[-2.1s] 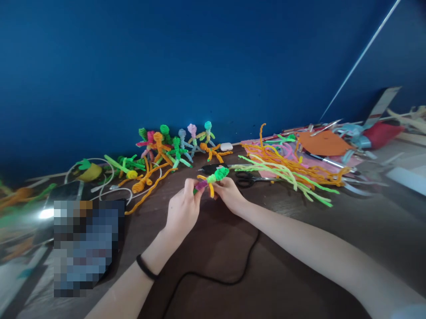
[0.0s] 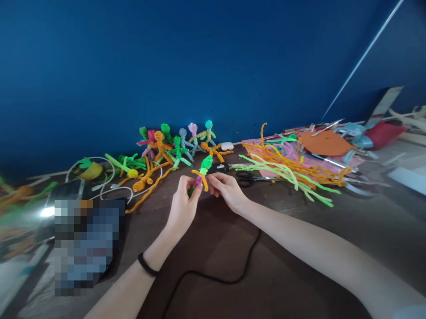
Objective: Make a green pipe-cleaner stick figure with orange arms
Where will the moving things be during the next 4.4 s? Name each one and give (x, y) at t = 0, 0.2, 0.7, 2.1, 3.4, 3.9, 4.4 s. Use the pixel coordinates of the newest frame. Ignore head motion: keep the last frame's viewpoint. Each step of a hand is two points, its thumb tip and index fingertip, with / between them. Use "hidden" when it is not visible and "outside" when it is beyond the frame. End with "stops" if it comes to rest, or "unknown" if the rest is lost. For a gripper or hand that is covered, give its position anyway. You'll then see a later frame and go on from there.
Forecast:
left hand: (201, 185)/(197, 188) (199, 182)/(198, 186) (201, 182)/(202, 184) (204, 185)/(203, 191) (203, 183)/(205, 190) (204, 184)/(207, 192) (206, 188)/(207, 199)
right hand: (209, 177)/(206, 182) (208, 179)/(204, 183) (210, 177)/(204, 182) (208, 181)/(209, 184) (206, 182)/(208, 184) (206, 181)/(208, 183) (208, 186)/(208, 185)

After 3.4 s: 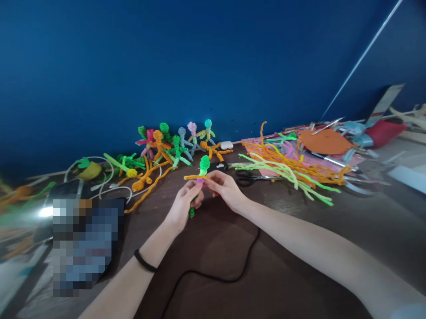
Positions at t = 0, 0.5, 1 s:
left hand: (202, 183)/(204, 189) (203, 183)/(206, 191) (204, 187)/(205, 198)

